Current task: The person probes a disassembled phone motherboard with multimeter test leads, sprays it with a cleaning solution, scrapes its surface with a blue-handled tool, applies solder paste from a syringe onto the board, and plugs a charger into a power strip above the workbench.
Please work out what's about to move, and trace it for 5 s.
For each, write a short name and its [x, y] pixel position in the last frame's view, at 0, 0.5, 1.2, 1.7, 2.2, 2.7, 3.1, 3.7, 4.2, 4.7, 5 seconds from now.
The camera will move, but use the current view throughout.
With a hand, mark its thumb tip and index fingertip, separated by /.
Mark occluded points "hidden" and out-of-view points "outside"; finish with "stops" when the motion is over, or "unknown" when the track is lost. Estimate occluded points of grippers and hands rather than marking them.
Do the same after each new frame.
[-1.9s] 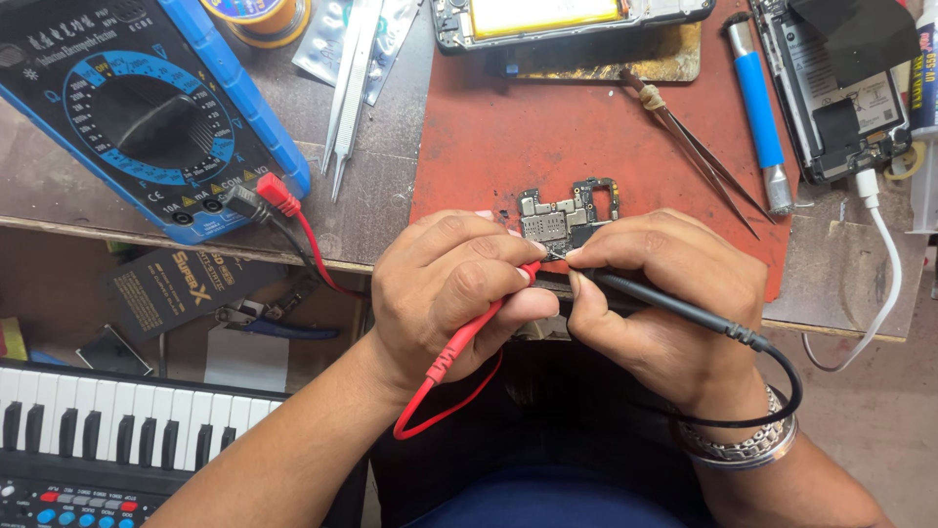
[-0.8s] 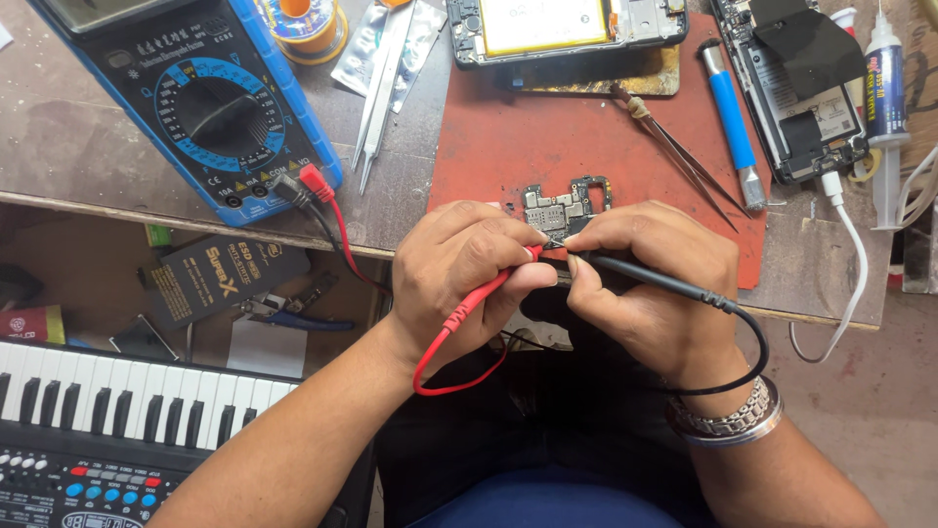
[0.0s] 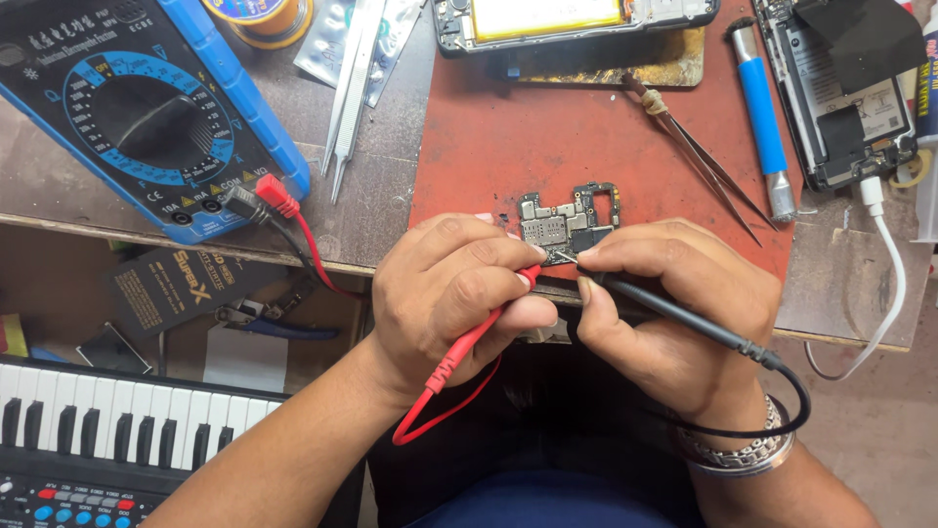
red multimeter probe: [481, 326] [481, 327] [477, 326] [479, 323] [477, 323] [480, 321] [485, 309] [488, 277] [490, 236] [481, 235] [479, 248]
black multimeter probe: [674, 311] [692, 295] [683, 273] [678, 273] [674, 273] [670, 272] [672, 264] [662, 237] [662, 208] [734, 199] [737, 200]
left hand: [565, 316]/[518, 280] [567, 324]/[520, 280] [563, 315]/[517, 280] [563, 312]/[518, 277] [565, 313]/[516, 277] [565, 307]/[516, 275] [563, 295]/[518, 267] [562, 262]/[520, 250] [557, 228]/[521, 221] [541, 230]/[514, 209] [532, 239]/[510, 216]
right hand: [587, 278]/[602, 253] [599, 261]/[623, 227] [598, 266]/[600, 249] unknown

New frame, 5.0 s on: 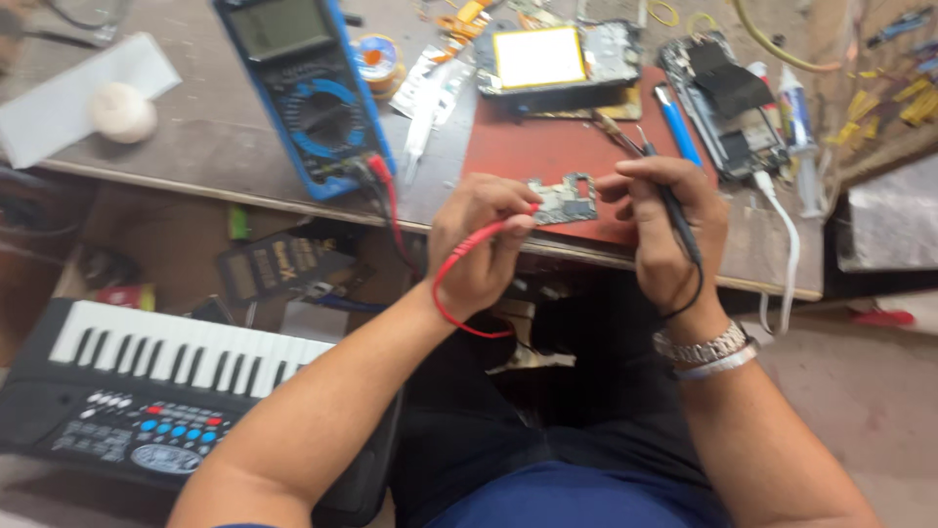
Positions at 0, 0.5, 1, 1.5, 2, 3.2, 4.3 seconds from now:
black multimeter probe: [671, 202] [643, 208] [609, 206] [604, 198] [618, 206] hidden hidden
blue-handled brush tool: [679, 132] [679, 132] [679, 132] [679, 132] [679, 132] [679, 132] [652, 152]
left hand: [535, 215]/[521, 205] [529, 226]/[515, 213] [530, 225]/[516, 208] [532, 221]/[516, 208] [535, 223]/[518, 211] [545, 312]/[560, 298] unknown
right hand: [635, 178]/[625, 166] [595, 201]/[611, 171] [549, 232]/[585, 188] [540, 231]/[578, 182] [577, 223]/[587, 181] [679, 198]/[677, 167] [666, 187]/[672, 154]

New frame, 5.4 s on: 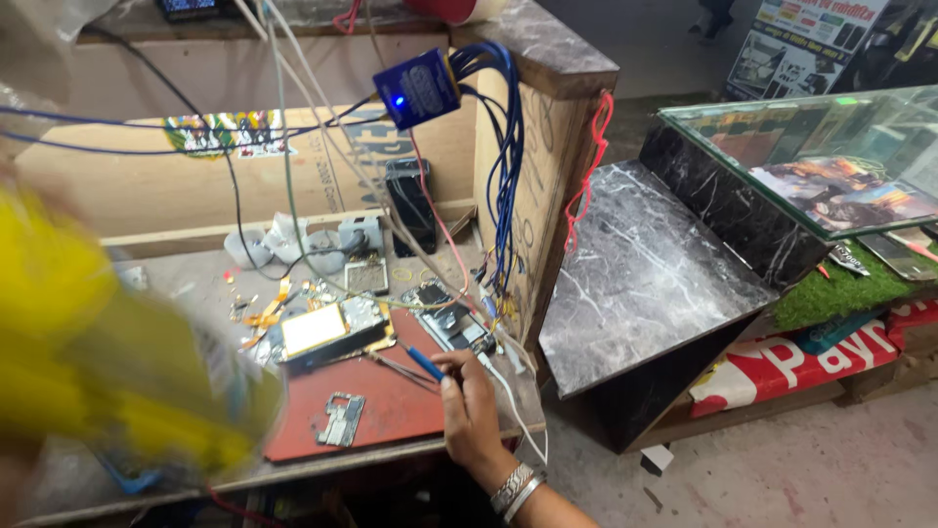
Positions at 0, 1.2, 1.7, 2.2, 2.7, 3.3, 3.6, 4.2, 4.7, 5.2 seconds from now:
blue-handled brush tool: [428, 367] [436, 368] [390, 403] stops
yellow spray can: [125, 352] outside outside outside outside outside outside outside stops
left hand: [204, 202]/[136, 123] outside/[279, 511] outside/[297, 502] outside/[297, 500] outside/[298, 499] outside/[296, 498] outside/[295, 500] outside/[294, 495] outside/[297, 491] outside/[286, 494]
right hand: [450, 379]/[439, 364] [442, 383]/[434, 365] [373, 418]/[373, 405] [376, 411]/[382, 399] [376, 410]/[379, 396] [373, 412]/[379, 398] stops

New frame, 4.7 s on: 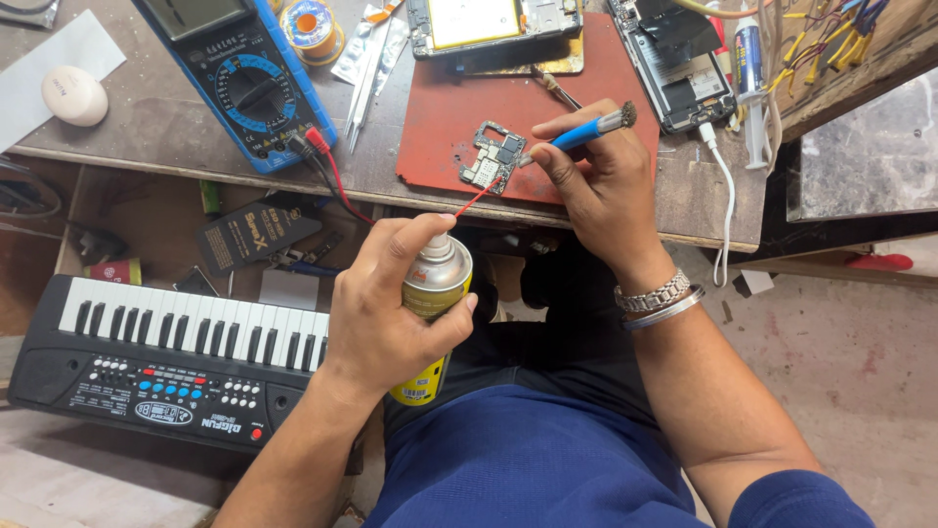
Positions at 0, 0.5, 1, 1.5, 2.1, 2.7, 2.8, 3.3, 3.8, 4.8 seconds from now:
blue-handled brush tool: [577, 136] [577, 134] [573, 142] [575, 140] [564, 162] [576, 189] [572, 207] [574, 206] [573, 208] [577, 214]
yellow spray can: [428, 318] [425, 317] [125, 286] [56, 94] [143, 116] stops
left hand: [467, 298]/[445, 216] [460, 300]/[435, 216] [157, 318]/outside [20, 72]/outside [383, 172]/[334, 138] [498, 193]/[467, 144] [497, 193]/[469, 145] [497, 192]/[474, 156] [496, 193]/[475, 157] [496, 193]/[478, 163]
right hand: [534, 148]/[544, 132] [533, 148]/[543, 131] [536, 148]/[546, 135] [537, 147]/[549, 131] [537, 164]/[544, 150] [552, 184]/[558, 173] [544, 199]/[547, 186] [547, 197]/[553, 188] [546, 199]/[550, 187] [547, 206]/[552, 192]

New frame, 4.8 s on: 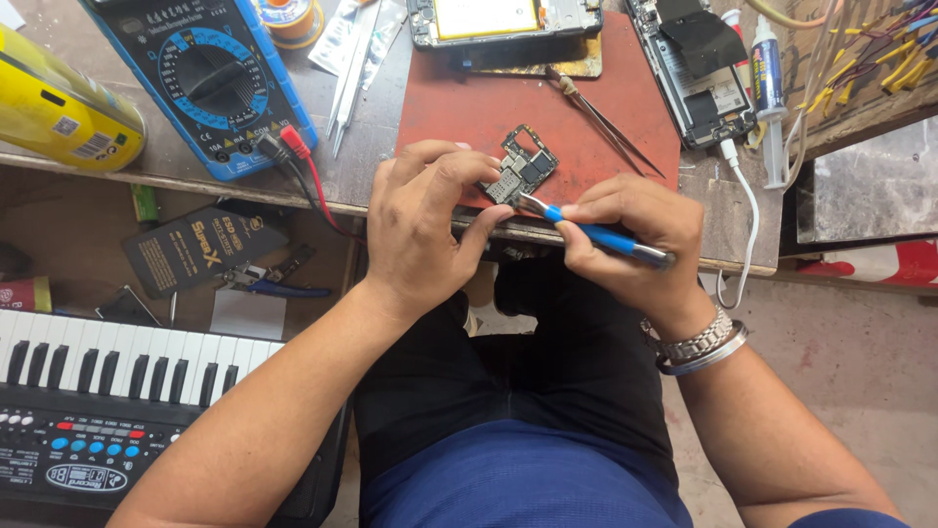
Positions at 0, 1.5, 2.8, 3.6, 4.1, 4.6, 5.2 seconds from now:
blue-handled brush tool: [598, 233] [586, 248] [584, 241] [582, 243] [578, 241] [578, 238] [582, 245]

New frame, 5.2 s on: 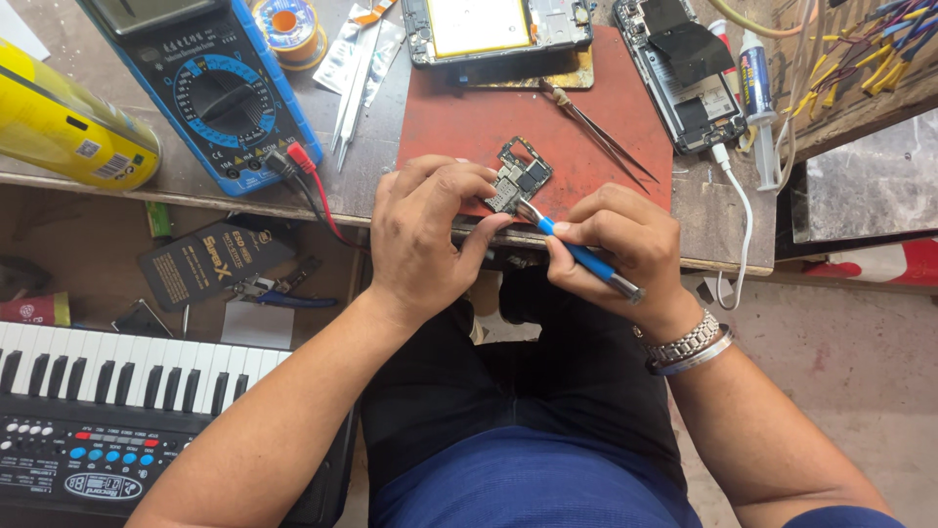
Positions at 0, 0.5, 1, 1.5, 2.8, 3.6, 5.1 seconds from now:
right hand: [550, 241]/[567, 235] [549, 239]/[567, 232] [549, 236]/[567, 232] [554, 236]/[570, 232] [566, 217]/[583, 215] [548, 235]/[560, 227] [551, 236]/[566, 229]

